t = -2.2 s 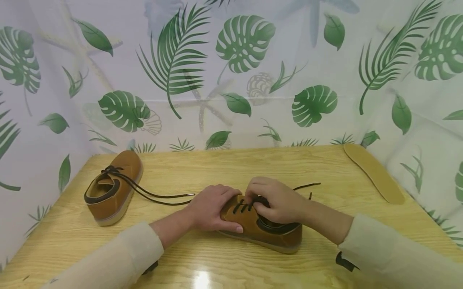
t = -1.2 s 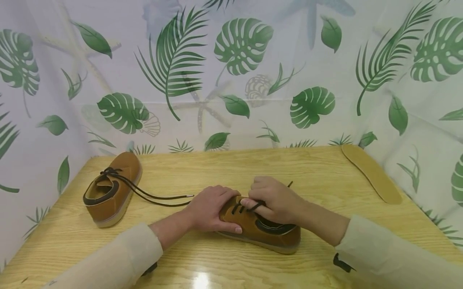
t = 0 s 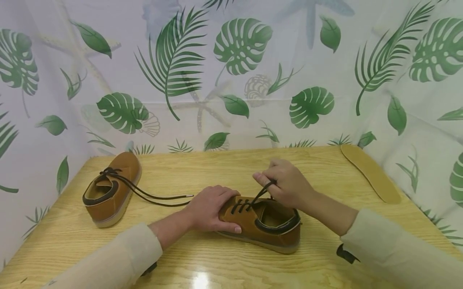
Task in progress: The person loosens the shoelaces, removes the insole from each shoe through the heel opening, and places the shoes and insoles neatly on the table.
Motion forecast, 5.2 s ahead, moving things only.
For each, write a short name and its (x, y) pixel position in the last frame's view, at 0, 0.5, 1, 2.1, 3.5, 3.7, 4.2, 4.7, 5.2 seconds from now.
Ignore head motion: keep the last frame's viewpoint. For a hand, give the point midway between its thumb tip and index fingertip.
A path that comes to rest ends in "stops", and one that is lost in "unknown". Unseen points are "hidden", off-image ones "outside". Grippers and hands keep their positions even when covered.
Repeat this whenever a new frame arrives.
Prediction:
right hand: (264, 180) (276, 173) (286, 168) (303, 166) (297, 174) (295, 173) (286, 178) (277, 186) (274, 199)

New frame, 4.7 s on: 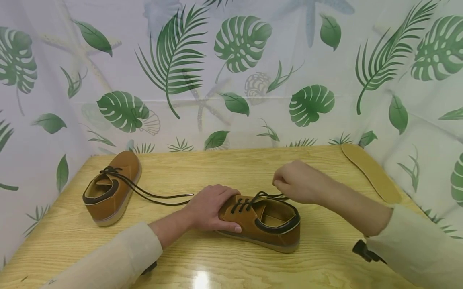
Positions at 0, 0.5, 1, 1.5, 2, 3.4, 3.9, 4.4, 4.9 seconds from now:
right hand: (278, 182) (275, 195) (280, 209) (279, 216) (276, 213) (272, 207) (269, 198) (268, 194) (274, 202)

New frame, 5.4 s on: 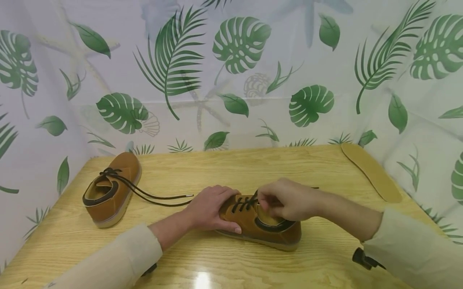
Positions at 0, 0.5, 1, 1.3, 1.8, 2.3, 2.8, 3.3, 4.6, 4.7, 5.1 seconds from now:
right hand: (274, 205) (272, 201) (271, 198) (270, 192) (282, 194) (275, 202) (283, 214) (289, 211) (296, 208) (291, 208) (288, 210)

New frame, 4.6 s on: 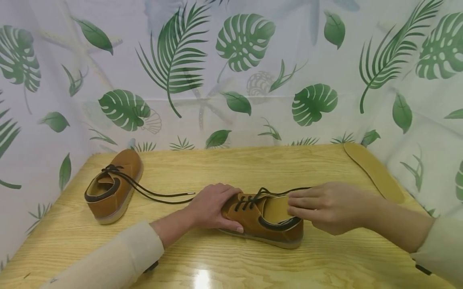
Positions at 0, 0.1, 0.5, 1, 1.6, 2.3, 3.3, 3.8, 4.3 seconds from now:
tan insole: (271, 212) (271, 212) (270, 213) (270, 211) (276, 209) (292, 198) (312, 184) (326, 161) (343, 157)
right hand: (298, 207) (293, 208) (290, 209) (295, 207) (307, 197) (316, 181) (333, 163) (342, 151) (361, 150)

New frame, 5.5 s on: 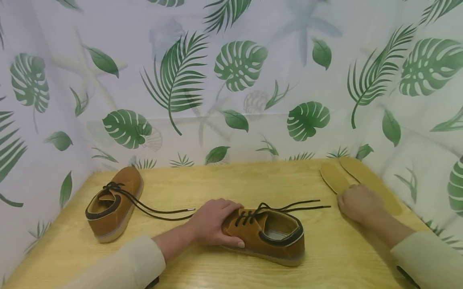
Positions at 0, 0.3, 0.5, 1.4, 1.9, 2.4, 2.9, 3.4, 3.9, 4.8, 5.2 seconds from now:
brown leather shoe with dark laces: (256, 236) (256, 238) (256, 237) (255, 237) (255, 236) (254, 235) (250, 240) (232, 240) (223, 236) (219, 233) (217, 230)
left hand: (250, 217) (251, 215) (251, 211) (258, 202) (268, 207) (266, 216) (255, 219) (243, 218) (240, 211) (247, 215) (239, 214)

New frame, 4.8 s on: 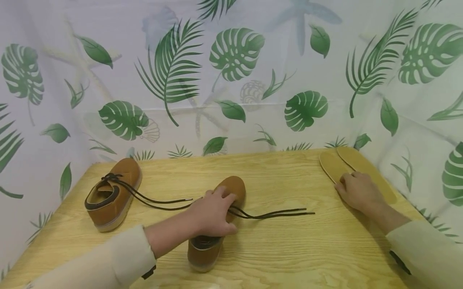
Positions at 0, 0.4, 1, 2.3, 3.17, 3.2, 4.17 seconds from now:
brown leather shoe with dark laces: (216, 223) (214, 220) (206, 212) (120, 171) (68, 176) (68, 177) hidden
left hand: (243, 205) (235, 204) (226, 200) (150, 157) (101, 158) (100, 159) unknown

